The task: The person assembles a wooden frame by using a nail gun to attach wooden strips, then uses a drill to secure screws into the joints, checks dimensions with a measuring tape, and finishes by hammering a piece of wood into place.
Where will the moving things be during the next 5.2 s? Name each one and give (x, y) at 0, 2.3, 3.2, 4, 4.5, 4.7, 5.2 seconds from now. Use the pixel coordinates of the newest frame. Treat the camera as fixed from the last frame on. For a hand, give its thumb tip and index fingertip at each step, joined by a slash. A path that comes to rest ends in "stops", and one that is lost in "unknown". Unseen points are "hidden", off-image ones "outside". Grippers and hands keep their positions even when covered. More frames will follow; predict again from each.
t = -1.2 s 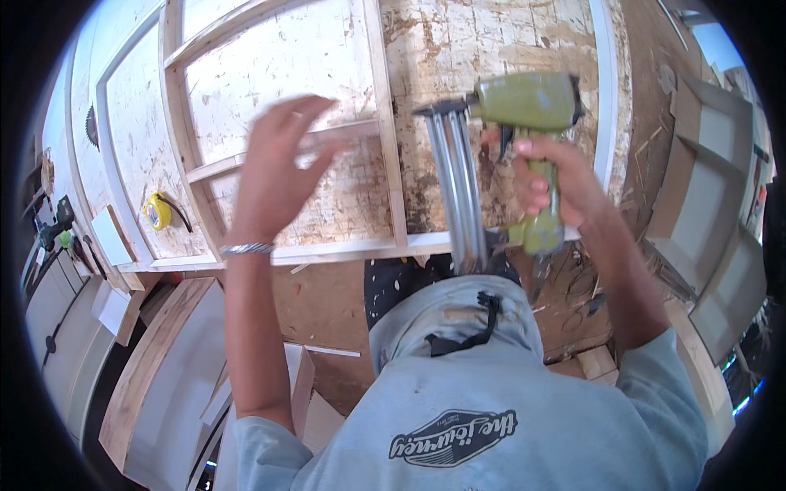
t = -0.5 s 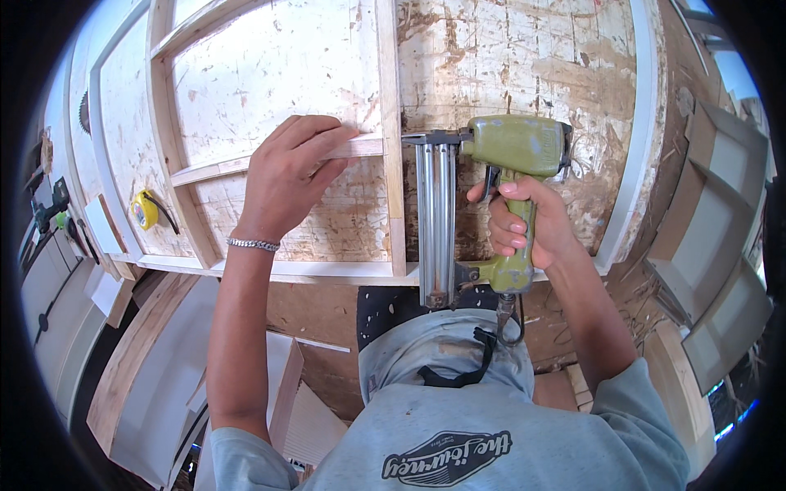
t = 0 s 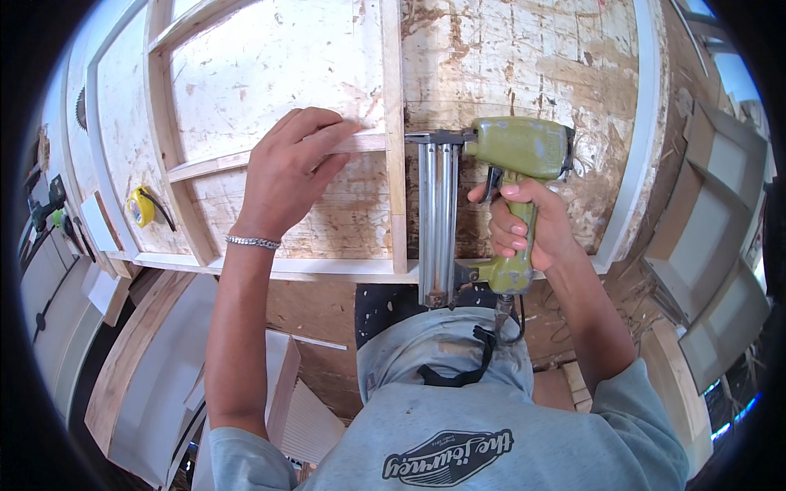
green pneumatic nail gun: (504, 172) (495, 180) (571, 116) (520, 25) (513, 19) (522, 20) (513, 30)
left hand: (345, 158)/(357, 125) (329, 167)/(338, 130) (334, 185)/(346, 146) (352, 0)/outside (358, 3)/outside outside (343, 0)/outside
right hand: (507, 186)/(474, 199) (499, 200)/(466, 214) (573, 127)/(534, 130) (530, 28)/(498, 41) (522, 22)/(487, 35) (531, 23)/(496, 34) (521, 35)/(485, 47)

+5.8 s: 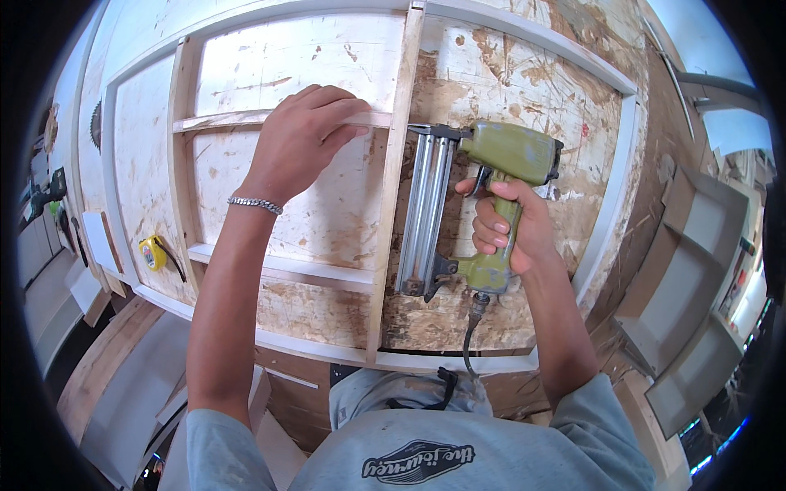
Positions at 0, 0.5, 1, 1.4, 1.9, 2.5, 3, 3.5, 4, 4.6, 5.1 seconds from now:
green pneumatic nail gun: (491, 178) (491, 175) (482, 176) (480, 183) (491, 181) (513, 198) (701, 220) outside stops
left hand: (357, 129)/(363, 109) (355, 130)/(364, 106) (345, 130)/(352, 104) (336, 133)/(348, 108) (325, 133)/(342, 108) (344, 133)/(351, 110) (311, 172)/(302, 138) (235, 331)/(232, 323) (315, 381)/(318, 378) (171, 339)/(174, 339) (79, 300)/(82, 302)
right hand: (498, 181)/(463, 188) (495, 180)/(465, 191) (485, 186)/(452, 194) (482, 193)/(455, 204) (490, 192)/(457, 199) (511, 206)/(496, 218) (712, 251)/(720, 190) outside (234, 34)/(221, 16) (103, 301)/(97, 292) (60, 221)/(53, 201)

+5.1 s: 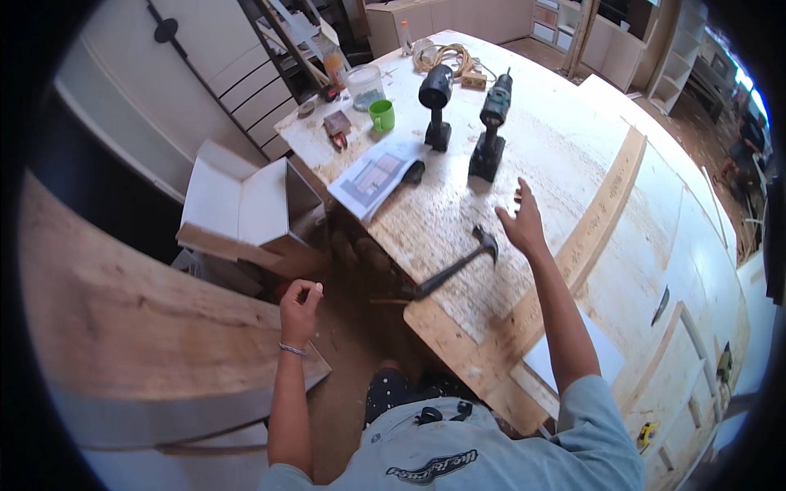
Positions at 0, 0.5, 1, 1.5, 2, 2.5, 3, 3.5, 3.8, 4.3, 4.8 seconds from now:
teal cordless drill: (491, 126) (512, 138) (529, 148) outside outside outside outside hidden hidden hidden hidden
clear plastic tub of screws: (365, 87) (369, 88) (336, 66) (539, 262) (664, 411) (677, 391) (660, 360) (676, 390) stops
bluish metal screw: hidden hidden hidden hidden hidden hidden hidden hidden (693, 445) (690, 461) (685, 465)
left hand: (319, 286)/(317, 292) (353, 80)/(342, 87) (311, 69)/(317, 65) (507, 211)/(532, 194) (672, 398)/(678, 378) (692, 370)/(700, 356) (647, 367)/(646, 358) (669, 381)/(667, 372) (695, 443)/(693, 444) (693, 459)/(691, 458) (687, 466)/(685, 466)
right hand: (498, 210)/(522, 180) (502, 143)/(505, 148) (533, 162)/(545, 161) outside outside outside outside unknown

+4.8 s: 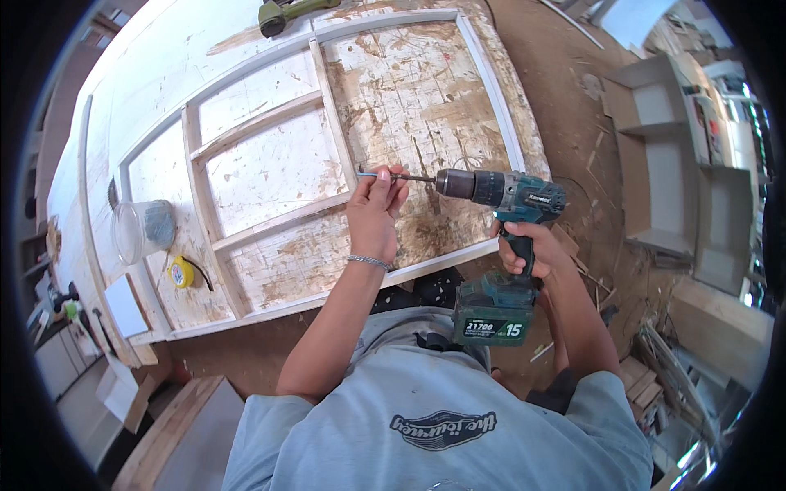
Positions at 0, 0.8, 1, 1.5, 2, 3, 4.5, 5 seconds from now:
teal cordless drill: (513, 227) (497, 202) (500, 200) (493, 198) (492, 197) (479, 196) (478, 184) (477, 187)
bluish metal screw: (372, 174) (374, 191) (374, 187) (365, 195) (363, 195) (351, 199) (360, 183) (357, 185)
left hand: (381, 169)/(387, 168) (380, 185)/(384, 183) (379, 184)/(384, 182) (367, 191)/(374, 189) (366, 190)/(371, 186) (356, 193)/(366, 187) (360, 186)/(357, 183) (357, 185)/(357, 182)
right hand: (510, 224)/(496, 234) (479, 207)/(490, 208) (482, 201)/(489, 209) (474, 199)/(485, 210) (473, 198)/(485, 207) (464, 199)/(475, 211) (460, 187)/(477, 198) (460, 188)/(473, 201)

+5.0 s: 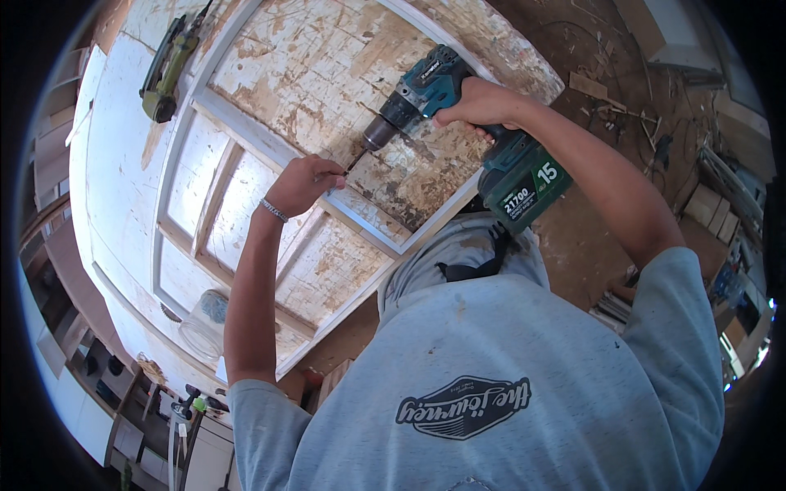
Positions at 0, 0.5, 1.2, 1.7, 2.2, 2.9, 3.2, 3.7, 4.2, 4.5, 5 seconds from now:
teal cordless drill: (457, 110) (460, 114) (456, 115) (453, 117) (454, 124) (449, 122) (448, 122) (446, 123) (440, 126) (439, 129) (431, 132)
wooden frame with cross strips: (270, 184) (270, 184) (270, 184) (270, 184) (270, 184) (255, 201) stops
bluish metal screw: (340, 178) (343, 181) (338, 176) (339, 178) (333, 183) (334, 186) (335, 186) (334, 190) stops
left hand: (339, 180)/(338, 174) (346, 187)/(342, 179) (342, 183)/(340, 177) (341, 187)/(340, 173) (332, 189)/(329, 164) (321, 218)/(313, 207) stops
right hand: (439, 125)/(461, 127) (439, 129)/(466, 132) (441, 125)/(458, 134) (437, 130)/(456, 135) (433, 136)/(454, 136) (433, 134)/(446, 131) (434, 137)/(444, 130) (434, 135)/(450, 130) (428, 138)/(442, 137) (429, 142)/(441, 141) (419, 146)/(433, 146)

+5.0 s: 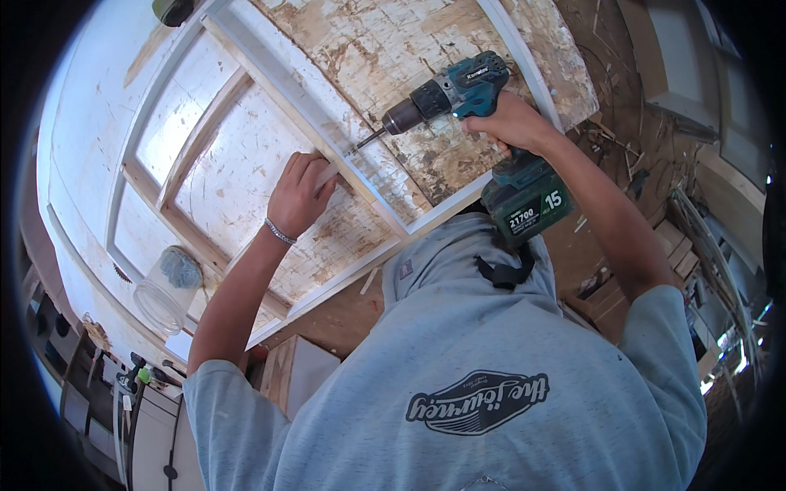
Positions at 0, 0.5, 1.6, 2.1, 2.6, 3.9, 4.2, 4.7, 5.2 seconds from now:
teal cordless drill: (481, 113) (480, 114) (476, 112) (499, 113) (616, 66) (471, 3) (442, 22) (431, 24) (419, 12)
bluish metal screw: hidden hidden hidden hidden hidden (281, 99) (277, 66) (275, 71) (264, 63)
left hand: (331, 180)/(326, 164) (332, 180)/(328, 164) (332, 177)/(328, 163) (336, 174)/(324, 160) (174, 276)/(172, 280) (258, 126)/(259, 111) (268, 64)/(277, 57) (272, 63)/(280, 59) (264, 57)/(276, 46)
right hand: (468, 124)/(478, 128) (470, 125)/(481, 128) (463, 123)/(477, 127) (489, 120)/(499, 114) (599, 88)/(591, 76) (465, 8)/(446, 12) (438, 24)/(409, 33) (415, 24)/(418, 40) (397, 15)/(417, 16)

